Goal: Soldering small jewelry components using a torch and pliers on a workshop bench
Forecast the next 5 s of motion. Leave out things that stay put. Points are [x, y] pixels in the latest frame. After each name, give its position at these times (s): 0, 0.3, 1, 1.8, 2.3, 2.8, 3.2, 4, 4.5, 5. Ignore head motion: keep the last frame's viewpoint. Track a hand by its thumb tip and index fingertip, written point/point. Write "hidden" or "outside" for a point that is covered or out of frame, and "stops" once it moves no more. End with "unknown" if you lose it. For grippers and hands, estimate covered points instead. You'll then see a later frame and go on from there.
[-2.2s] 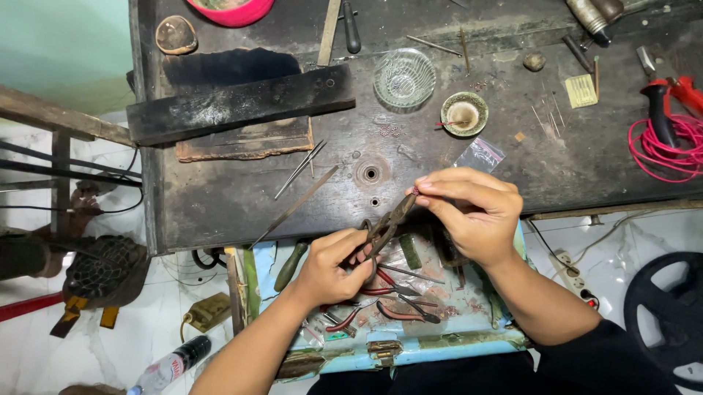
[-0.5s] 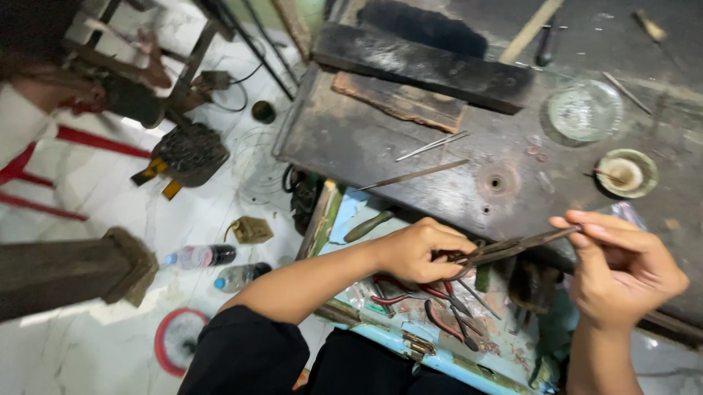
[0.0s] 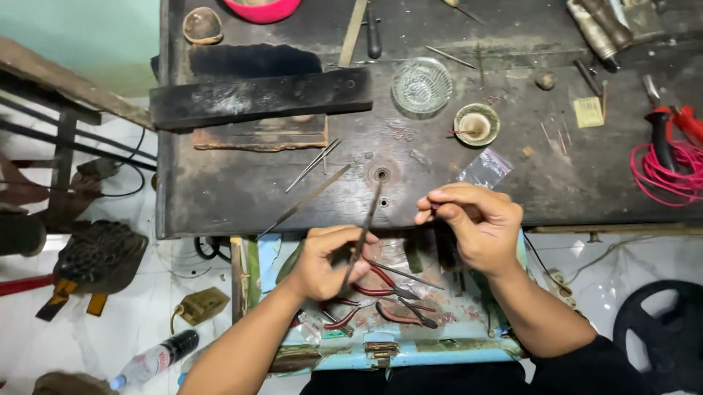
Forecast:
long steel pliers with loop handles: [364, 233] [374, 231] [392, 232] stops
left hand: [372, 264]/[377, 244] [378, 265]/[380, 246] [383, 268]/[378, 259] [383, 267]/[380, 257] [383, 264]/[378, 256] [380, 260]/[378, 256] [380, 259]/[381, 255] [384, 262]/[382, 254] [382, 260]/[377, 256] [377, 257]/[373, 255]
right hand: [439, 208]/[432, 200] [445, 206]/[440, 184] [446, 199]/[436, 195] [433, 202]/[430, 186] [431, 203]/[430, 193] [430, 203]/[431, 194] [431, 203]/[431, 194] [435, 199]/[438, 184] [431, 200]/[435, 191] [430, 199]/[435, 190]

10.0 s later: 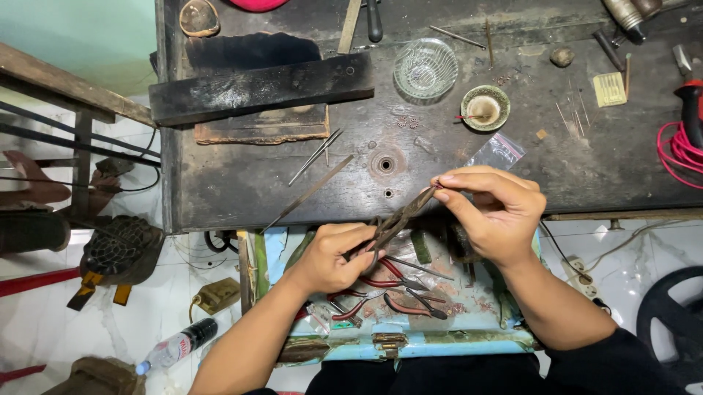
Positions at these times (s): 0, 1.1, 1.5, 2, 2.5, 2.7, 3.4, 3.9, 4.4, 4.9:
long steel pliers with loop handles: [401, 219] [403, 218] [386, 215] [402, 219] [406, 220] [406, 218] [402, 217] stops
right hand: [435, 187]/[443, 183] [441, 181]/[448, 182] [451, 179]/[451, 175] [448, 183]/[454, 175] [455, 180]/[459, 178] [456, 183]/[459, 182] [455, 177]/[462, 155] [446, 187]/[442, 164] [450, 184]/[438, 165] [442, 190]/[444, 168]

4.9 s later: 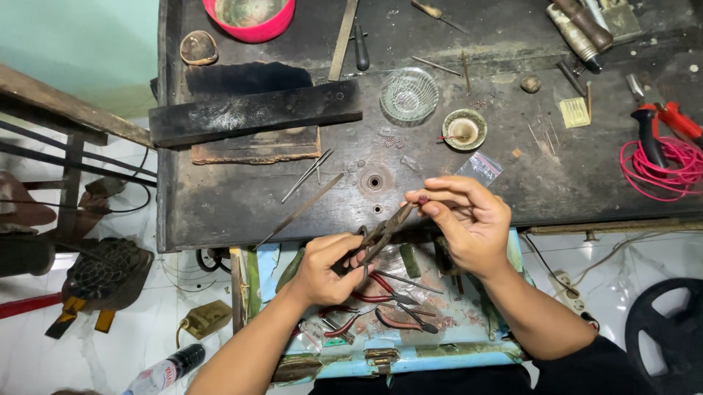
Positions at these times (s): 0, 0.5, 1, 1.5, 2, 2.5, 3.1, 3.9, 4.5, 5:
long steel pliers with loop handles: [386, 230] [376, 229] [376, 229] [378, 230] [377, 231] [374, 228] [385, 231] [358, 206] [368, 211] [363, 204]
small jewelry piece with red stones: [423, 200] [426, 197] [429, 195] [427, 198] [435, 175] [411, 193] [410, 195] stops
left hand: [375, 263]/[367, 255] [373, 259]/[364, 254] [374, 259]/[365, 255] [374, 259]/[365, 255] [374, 259]/[365, 256] [372, 257]/[363, 255] [380, 257]/[379, 251] [359, 248]/[377, 243] [366, 250]/[382, 251] [365, 256]/[379, 253]
right hand: [426, 203]/[427, 183] [430, 200]/[427, 183] [433, 198]/[429, 176] [427, 203]/[429, 174] [437, 176]/[431, 163] [416, 195]/[410, 185] [442, 162]/[442, 146] [442, 156]/[443, 144] [437, 158]/[441, 141] [401, 127]/[429, 66]

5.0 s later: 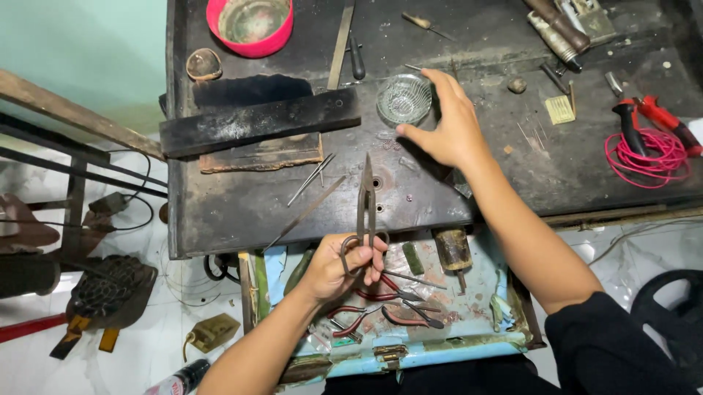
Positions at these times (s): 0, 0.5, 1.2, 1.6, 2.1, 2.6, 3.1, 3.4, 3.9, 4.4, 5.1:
long steel pliers with loop handles: [367, 203] [353, 196] [358, 198] [358, 198] [359, 199] [359, 200] [361, 200] [368, 202] [372, 205] [371, 202] [379, 224]
ribbed clear glass bowl: [404, 101] [408, 110] [425, 165] [425, 164] [425, 163] [428, 161] [404, 85] stops
left hand: [371, 252]/[384, 250] [360, 244]/[377, 237] [361, 242]/[378, 233] [361, 244]/[378, 235] [361, 245]/[378, 235] [362, 245]/[378, 235] [365, 246]/[380, 238] [370, 249]/[383, 245] [373, 251]/[384, 245] [373, 250]/[383, 242] [384, 259]/[387, 248]
right hand: [399, 129]/[423, 71] [406, 144]/[420, 67] [445, 191]/[425, 137] [447, 187]/[424, 141] [450, 183]/[426, 140] [441, 188]/[429, 129] [393, 115]/[426, 41] [395, 116]/[430, 50] [480, 161]/[479, 156] [474, 167]/[480, 154] [468, 175]/[482, 148]

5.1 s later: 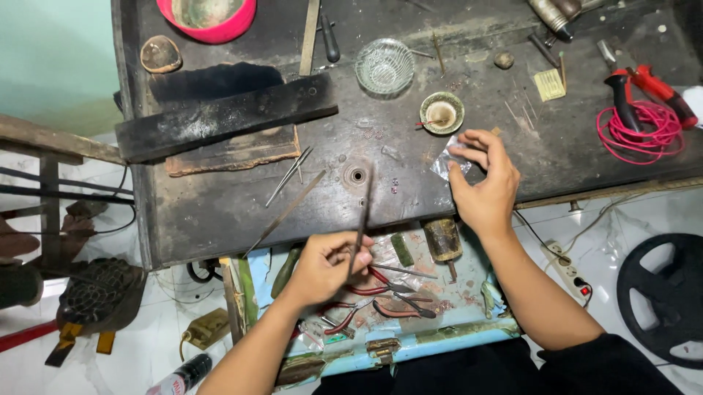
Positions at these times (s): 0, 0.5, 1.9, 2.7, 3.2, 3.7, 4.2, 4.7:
long steel pliers with loop handles: [362, 222] [379, 257] [307, 198] [341, 213] [331, 219] [312, 209] [336, 217] [333, 214]
left hand: [369, 258]/[372, 246] [380, 287]/[386, 274] [330, 236]/[334, 233] [355, 263]/[364, 252] [339, 292]/[362, 270] [334, 262]/[346, 242] [351, 240]/[348, 229] [346, 238]/[346, 228]
right hand: [454, 164]/[467, 136] [463, 153]/[470, 135] [621, 119]/[649, 95] [428, 164]/[427, 154] [383, 271]/[352, 202] [430, 172]/[425, 154] [438, 147]/[437, 140] [406, 180]/[395, 167]

